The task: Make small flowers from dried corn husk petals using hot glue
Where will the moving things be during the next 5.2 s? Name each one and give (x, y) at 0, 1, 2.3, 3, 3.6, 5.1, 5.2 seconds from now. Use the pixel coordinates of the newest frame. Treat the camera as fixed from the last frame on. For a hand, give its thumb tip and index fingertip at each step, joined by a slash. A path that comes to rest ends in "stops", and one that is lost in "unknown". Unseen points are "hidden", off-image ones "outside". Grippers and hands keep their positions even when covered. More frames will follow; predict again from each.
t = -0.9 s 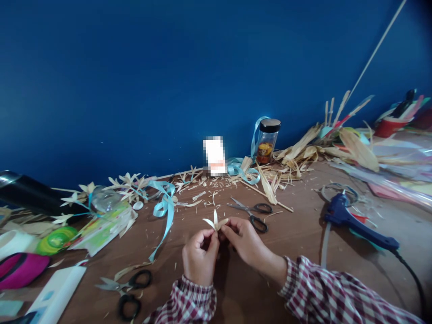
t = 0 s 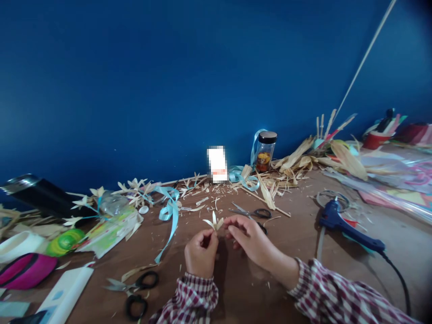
single corn husk petal: (198, 209) (198, 209) (198, 209) (198, 209) (196, 201) (231, 228) (232, 229)
right hand: (229, 228)/(223, 227) (284, 243)/(276, 235) (282, 305)/(274, 296) (214, 205)/(213, 207) (204, 200)/(204, 202) (231, 232)/(230, 229) (233, 230)/(233, 230)

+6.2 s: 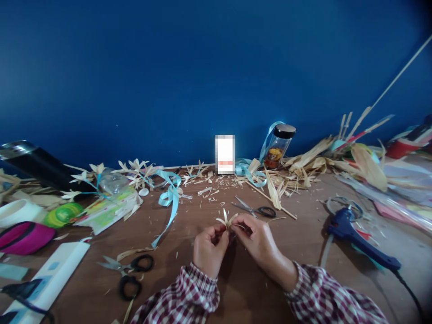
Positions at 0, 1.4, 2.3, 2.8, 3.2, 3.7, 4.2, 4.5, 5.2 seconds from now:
left hand: (230, 231)/(229, 230) (228, 229)/(227, 231) (223, 225)/(223, 230) (223, 226)/(223, 230) (226, 228)/(226, 231) (229, 231)/(231, 233) stops

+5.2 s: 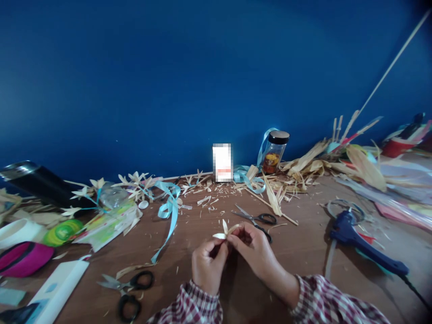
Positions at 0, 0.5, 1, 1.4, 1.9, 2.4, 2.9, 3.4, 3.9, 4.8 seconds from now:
right hand: (229, 235)/(232, 238) (231, 235)/(232, 239) (232, 234)/(235, 236) (231, 235)/(232, 236) (229, 237)/(231, 239) (228, 238)/(229, 241) (228, 237)/(230, 234) (229, 236)/(235, 229) (229, 239)/(236, 224) (230, 239)/(231, 231)

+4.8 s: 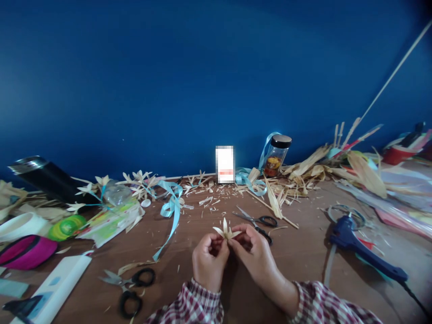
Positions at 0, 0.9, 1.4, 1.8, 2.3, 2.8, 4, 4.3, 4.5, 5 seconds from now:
left hand: (228, 240)/(225, 240) (223, 234)/(221, 232) (229, 238)/(227, 237) (231, 240)/(228, 238) (230, 240)/(229, 241) (233, 241)/(231, 243) (233, 242)/(234, 246) (233, 243)/(234, 245) (234, 243)/(234, 243) (232, 240)/(231, 242)
right hand: (231, 239)/(232, 232) (238, 233)/(244, 223) (235, 237)/(238, 228) (236, 238)/(239, 222) (237, 239)/(233, 220) (241, 236)/(234, 236) (238, 236)/(237, 239) stops

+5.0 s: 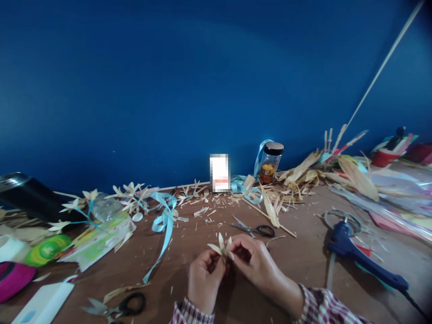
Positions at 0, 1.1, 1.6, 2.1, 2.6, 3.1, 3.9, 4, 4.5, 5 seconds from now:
right hand: (233, 254)/(230, 255) (235, 256)/(228, 257) (233, 256)/(229, 259) (232, 259)/(229, 260) (232, 256)/(230, 254) (235, 253)/(229, 243) (233, 255)/(229, 257) stops

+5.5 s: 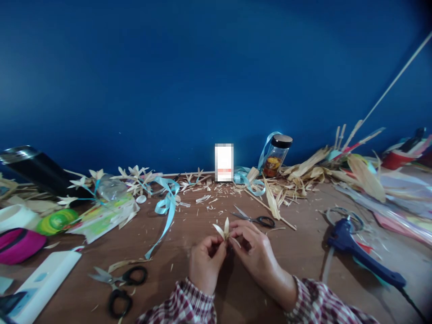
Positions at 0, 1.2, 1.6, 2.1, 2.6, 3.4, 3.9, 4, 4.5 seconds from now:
single corn husk petal: (234, 238) (231, 240) (235, 238) (235, 237) (233, 234) (227, 239) (224, 236) (225, 236) (228, 238)
right hand: (234, 239)/(230, 240) (233, 242)/(227, 237) (235, 241)/(235, 233) (235, 240)/(237, 225) (233, 240)/(232, 228) (234, 242)/(227, 241) (235, 241)/(233, 239) (233, 242)/(229, 240) (234, 240)/(228, 236)

